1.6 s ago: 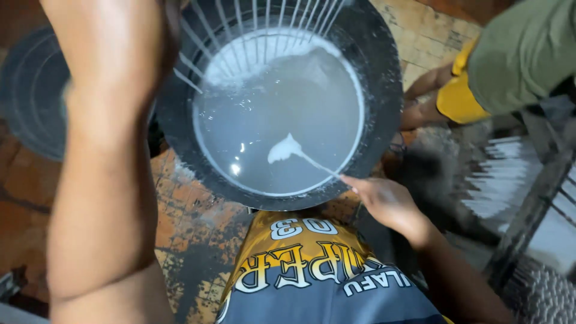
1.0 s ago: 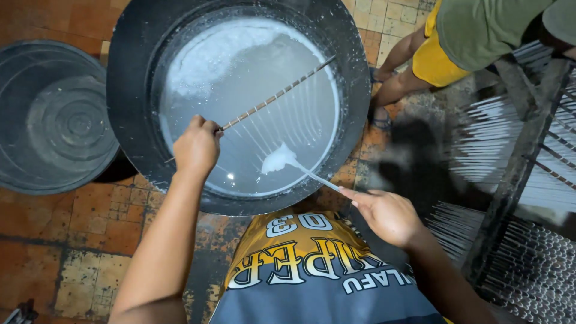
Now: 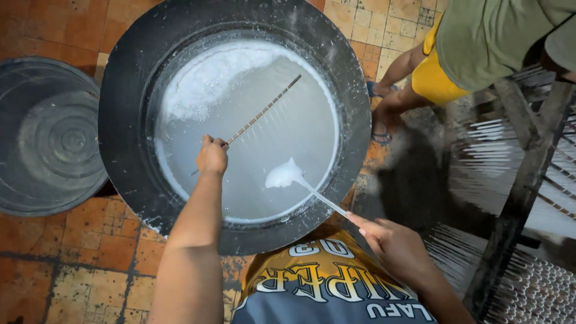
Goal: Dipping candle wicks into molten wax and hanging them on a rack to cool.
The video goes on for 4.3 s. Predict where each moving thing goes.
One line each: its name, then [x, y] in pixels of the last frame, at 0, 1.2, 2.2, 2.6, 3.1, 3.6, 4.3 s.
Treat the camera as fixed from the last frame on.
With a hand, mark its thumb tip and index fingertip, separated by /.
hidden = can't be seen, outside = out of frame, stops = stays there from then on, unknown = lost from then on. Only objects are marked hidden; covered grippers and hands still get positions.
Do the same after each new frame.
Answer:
wooden stick with hanging wicks: [248, 126] [250, 118] [151, 17] [241, 123] [251, 128] [247, 124] [245, 125]
wax-coated metal ladle: [301, 181] [301, 177] [358, 141] [385, 132] [363, 136] [369, 122] [374, 114]
left hand: [225, 145]/[226, 146] [222, 141]/[222, 141] [86, 31]/[55, 33] [190, 164]/[181, 160] [222, 151]/[219, 151] [224, 143]/[221, 144] [225, 144]/[223, 145]
right hand: [366, 232]/[348, 213] [366, 230]/[348, 211] [377, 227]/[365, 211] [392, 227]/[382, 211] [370, 223]/[366, 213] [373, 208]/[369, 196] [379, 194]/[375, 179]

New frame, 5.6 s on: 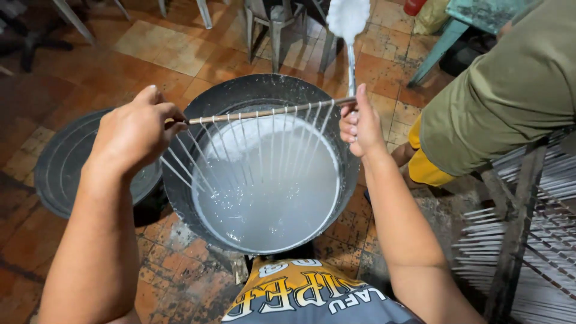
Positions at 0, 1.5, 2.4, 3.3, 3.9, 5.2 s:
wooden stick with hanging wicks: [239, 116] [231, 131] [231, 123] [229, 122] [230, 121] [254, 112]
wax-coated metal ladle: [350, 50] [362, 51] [367, 47] [363, 48] [367, 44] [378, 36]
left hand: [185, 127]/[181, 124] [285, 157]/[296, 125] [231, 147]/[234, 117] [244, 153]/[250, 122] [184, 137]/[184, 107] [191, 125]/[187, 124]
right hand: [363, 87]/[346, 113] [355, 99]/[344, 125] [361, 95]/[354, 121] [358, 92]/[350, 120] [363, 90]/[354, 118] [381, 75]/[371, 103]

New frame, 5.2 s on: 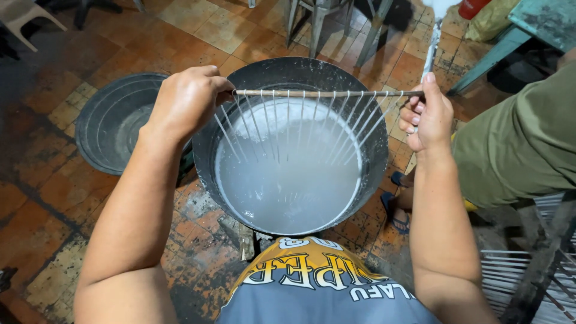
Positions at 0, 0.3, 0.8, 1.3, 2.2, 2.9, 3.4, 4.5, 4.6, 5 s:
left hand: [229, 98]/[226, 96] [227, 97]/[224, 95] [235, 101]/[231, 100] [238, 96]/[244, 94] [214, 96]/[213, 84] [227, 89]/[227, 92] [227, 91]/[225, 92] [247, 118]/[262, 91] [245, 118]/[260, 90] [237, 115]/[246, 83]
right hand: [431, 73]/[413, 102] [426, 69]/[413, 101] [423, 73]/[412, 101] [425, 74]/[420, 96] [427, 69]/[422, 92] [421, 75]/[412, 104] [425, 77]/[414, 106] stops

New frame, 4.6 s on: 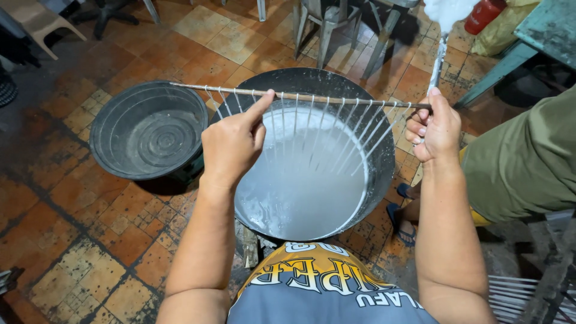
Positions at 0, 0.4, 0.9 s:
wax-coated metal ladle: [444, 42] [442, 45] [436, 54]
left hand: [255, 124]/[271, 97] [248, 120]/[258, 90] [280, 104]/[281, 93]

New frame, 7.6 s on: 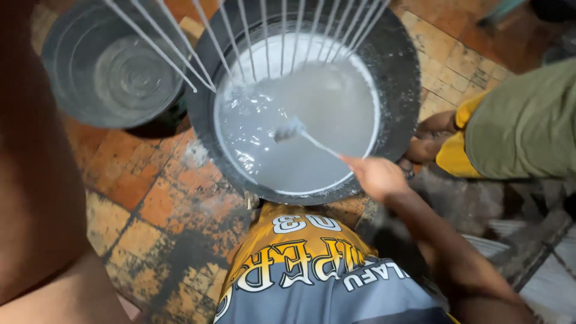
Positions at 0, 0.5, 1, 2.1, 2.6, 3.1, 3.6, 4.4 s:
wooden stick with hanging wicks: hidden [309, 84] [299, 109] [288, 104] [289, 103] [287, 22] outside outside
wax-coated metal ladle: [306, 136] [334, 175] [329, 170] [324, 163] [334, 162] [362, 149] [370, 145] [422, 134]
right hand: [351, 165]/[340, 157] [382, 223]/[368, 206] [373, 216]/[359, 203] [363, 217]/[357, 208] [365, 217]/[356, 209] [380, 210]/[367, 199] [381, 209]/[368, 199] [403, 207]/[393, 200]

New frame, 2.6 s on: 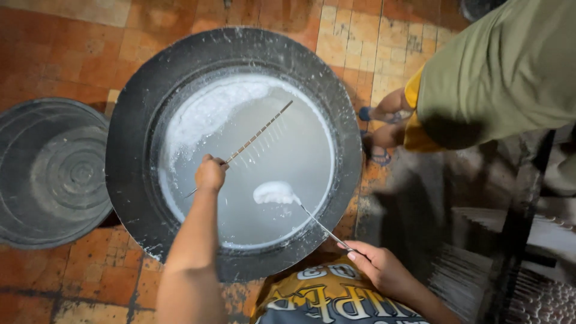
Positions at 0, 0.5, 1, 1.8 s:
wooden stick with hanging wicks: [240, 150] [194, 98] [113, 12] [141, 68]
wax-coated metal ladle: [301, 205] [322, 185] [326, 183] [369, 160]
left hand: [226, 164]/[225, 162] [167, 121]/[154, 120] [70, 29]/[58, 24] [100, 93]/[85, 83]
right hand: [351, 253]/[340, 244] [362, 242]/[347, 232] [362, 244]/[346, 235] [380, 239]/[369, 232]

